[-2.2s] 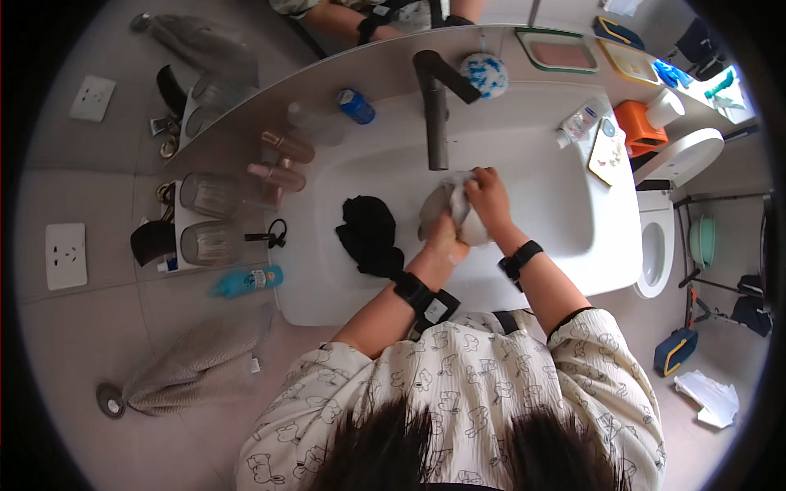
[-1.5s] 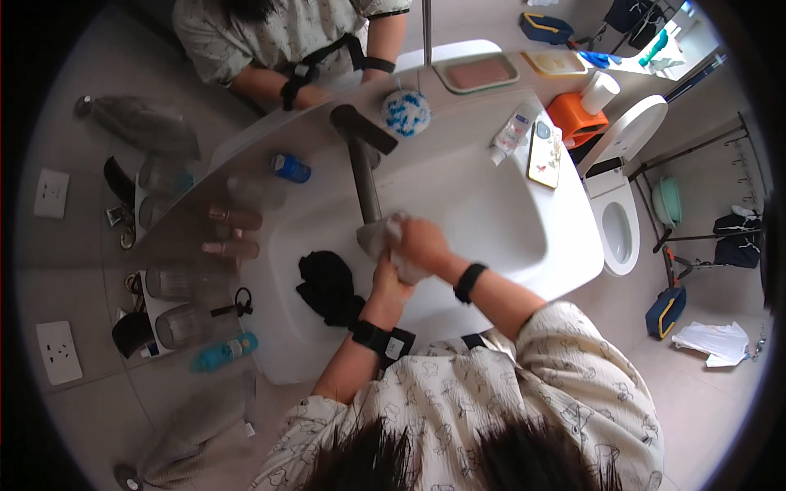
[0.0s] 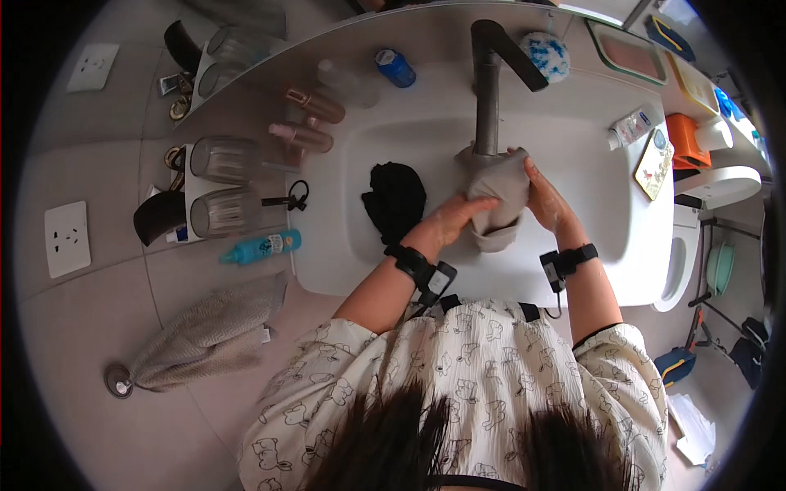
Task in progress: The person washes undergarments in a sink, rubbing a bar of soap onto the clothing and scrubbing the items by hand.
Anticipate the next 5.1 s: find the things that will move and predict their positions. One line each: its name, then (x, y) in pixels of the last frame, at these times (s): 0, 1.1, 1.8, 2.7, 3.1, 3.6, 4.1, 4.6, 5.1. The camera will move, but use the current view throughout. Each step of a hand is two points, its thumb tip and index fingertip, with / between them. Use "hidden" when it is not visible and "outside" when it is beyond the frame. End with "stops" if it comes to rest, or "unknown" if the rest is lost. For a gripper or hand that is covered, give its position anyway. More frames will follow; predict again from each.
beige bra: (497, 194) (512, 180) (486, 178) (491, 167) (447, 165) (483, 191) (453, 189) (491, 193) (441, 174)
left hand: (492, 201)/(497, 192) (475, 150)/(502, 157) (487, 180)/(502, 180) (455, 187)/(475, 176) (443, 178)/(456, 179) (468, 216)/(474, 174) (447, 153)/(451, 166) (466, 171)/(461, 173) (454, 174)/(476, 177)
right hand: (522, 166)/(510, 160) (515, 162)/(525, 138) (492, 195)/(504, 176) (469, 181)/(478, 166) (477, 175)/(482, 160) (513, 218)/(508, 173) (461, 189)/(465, 170) (504, 156)/(511, 140) (455, 180)/(461, 171)

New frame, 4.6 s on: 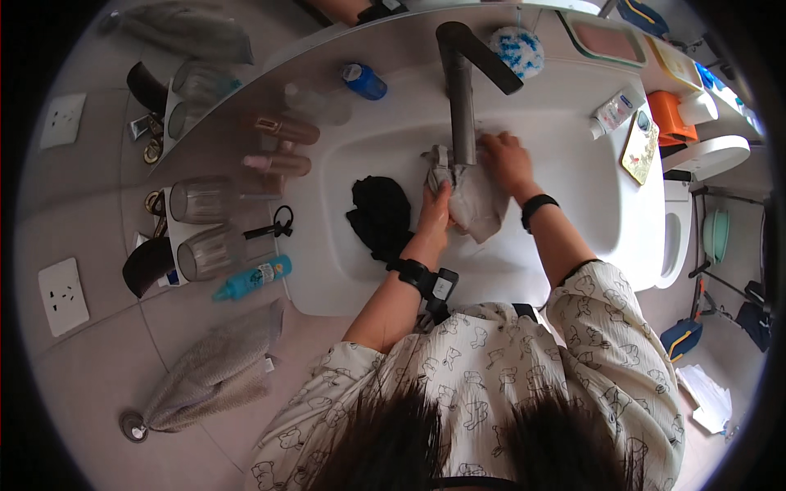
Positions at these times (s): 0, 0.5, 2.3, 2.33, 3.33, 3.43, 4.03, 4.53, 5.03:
beige bra: (473, 196) (420, 184) (425, 187) (424, 187) (478, 191) (480, 192) (447, 200) (478, 202) (438, 191)
left hand: (444, 178)/(440, 179) (433, 182)/(456, 181) (427, 177)/(452, 187) (419, 176)/(447, 184) (450, 194)/(449, 179) (448, 182)/(444, 180) (411, 166)/(439, 172) (468, 177)/(477, 184) (422, 181)/(437, 181)
right hand: (482, 157)/(487, 139) (434, 189)/(440, 179) (437, 203)/(451, 182) (427, 209)/(441, 188) (530, 180)/(526, 153) (529, 185)/(530, 158) (448, 211)/(437, 186) (485, 181)/(488, 163) (425, 226)/(421, 211)

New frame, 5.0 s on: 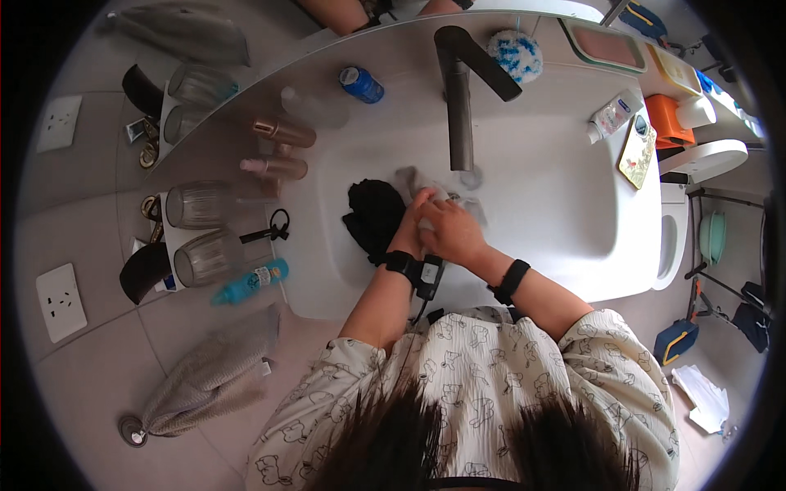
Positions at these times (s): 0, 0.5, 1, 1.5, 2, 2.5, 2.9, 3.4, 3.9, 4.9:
beige bra: (440, 196) (447, 194) (468, 211) (448, 202) (469, 190) (481, 191) (489, 204) (483, 188) (475, 209) (459, 198)
left hand: (424, 186)/(439, 187) (429, 176)/(449, 188) (443, 189)/(463, 191) (438, 182)/(453, 183) (426, 178)/(404, 164) (448, 194)/(452, 183) (425, 193)/(429, 180) (456, 206)/(457, 169) (459, 184)/(446, 146) (453, 177)/(465, 174)
right hand: (426, 231)/(423, 216) (450, 205)/(450, 184) (469, 167)/(478, 142) (448, 203)/(449, 184) (531, 188)/(523, 159) (527, 191)/(520, 167) (534, 185)/(531, 169) (494, 201)/(493, 164) (481, 187)/(462, 170) (439, 190)/(462, 164)

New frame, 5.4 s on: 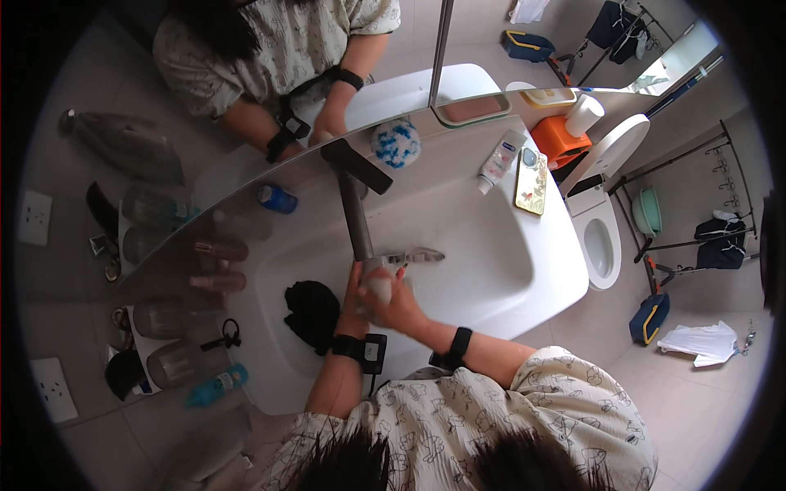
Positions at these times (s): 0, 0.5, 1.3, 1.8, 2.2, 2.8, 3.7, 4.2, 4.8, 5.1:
beige bra: (381, 285) (404, 268) (393, 290) (384, 287) (399, 298) (409, 195) (392, 192) stops
black underwear: (312, 313) (312, 313) (312, 313) (312, 313) (312, 313) (334, 317) (379, 306) (381, 286) (345, 294) (375, 284)
left hand: (354, 265)/(379, 263) (382, 269)/(382, 266) (386, 255)/(408, 261) (377, 265)/(382, 257) (391, 285)/(393, 274) (339, 298)/(324, 291) (377, 310)/(367, 304) (382, 279)/(363, 271) (320, 285)/(347, 277) (365, 276)/(375, 271)
right hand: (364, 291)/(369, 280) (409, 224)/(415, 223) (413, 250)/(404, 252) (401, 250)/(399, 256) (404, 275)/(403, 274) (454, 153)/(438, 159) (402, 193)/(410, 189) (418, 233)/(422, 217) (336, 305)/(341, 288) (364, 256)/(371, 254)

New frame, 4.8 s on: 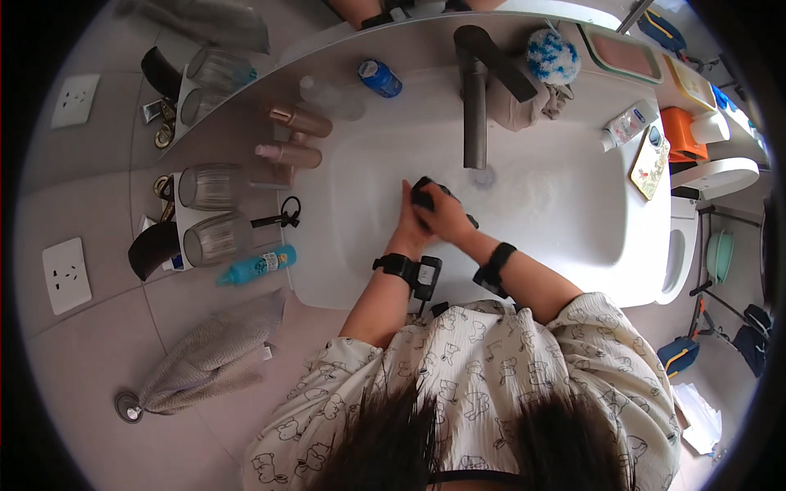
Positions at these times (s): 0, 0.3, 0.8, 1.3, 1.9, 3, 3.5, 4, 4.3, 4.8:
black underwear: (432, 199) (468, 198) (443, 199) (449, 202) (486, 197) (455, 194) (437, 199) (491, 202) (470, 196) (433, 190)
left hand: (403, 181)/(434, 181) (453, 185)/(464, 184) (446, 186)/(468, 182) (420, 177)/(455, 181) (462, 184)/(472, 188) (441, 176)/(459, 175) (432, 190)/(458, 186) (484, 186)/(500, 187) (464, 186)/(475, 188) (432, 184)/(453, 186)
right hand: (415, 206)/(425, 191) (461, 164)/(468, 164) (435, 204)/(440, 194) (423, 216)/(425, 210) (488, 159)/(495, 152) (424, 204)/(422, 189) (425, 230)/(424, 217) (494, 173)/(501, 175) (479, 180)/(480, 168) (432, 193)/(441, 183)

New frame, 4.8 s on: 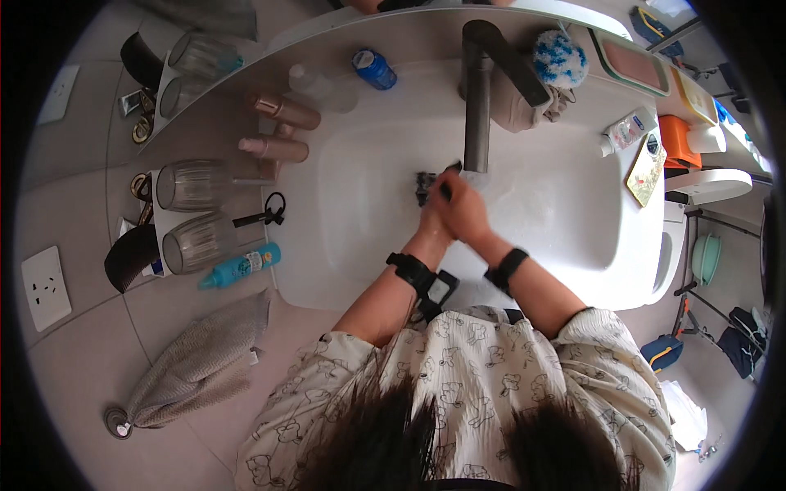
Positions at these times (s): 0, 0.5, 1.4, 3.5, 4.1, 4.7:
black underwear: (436, 188) (454, 188) (468, 212) (438, 208) (465, 209) (476, 190)
left hand: (433, 182)/(454, 185) (461, 179)/(472, 179) (462, 182)/(478, 183) (426, 182)/(446, 184) (444, 183)/(464, 191) (438, 178)/(457, 178)
right hand: (434, 191)/(443, 181) (457, 185)/(460, 176) (458, 188)/(462, 179) (406, 229)/(407, 205) (461, 192)/(464, 183) (498, 176)/(504, 161)

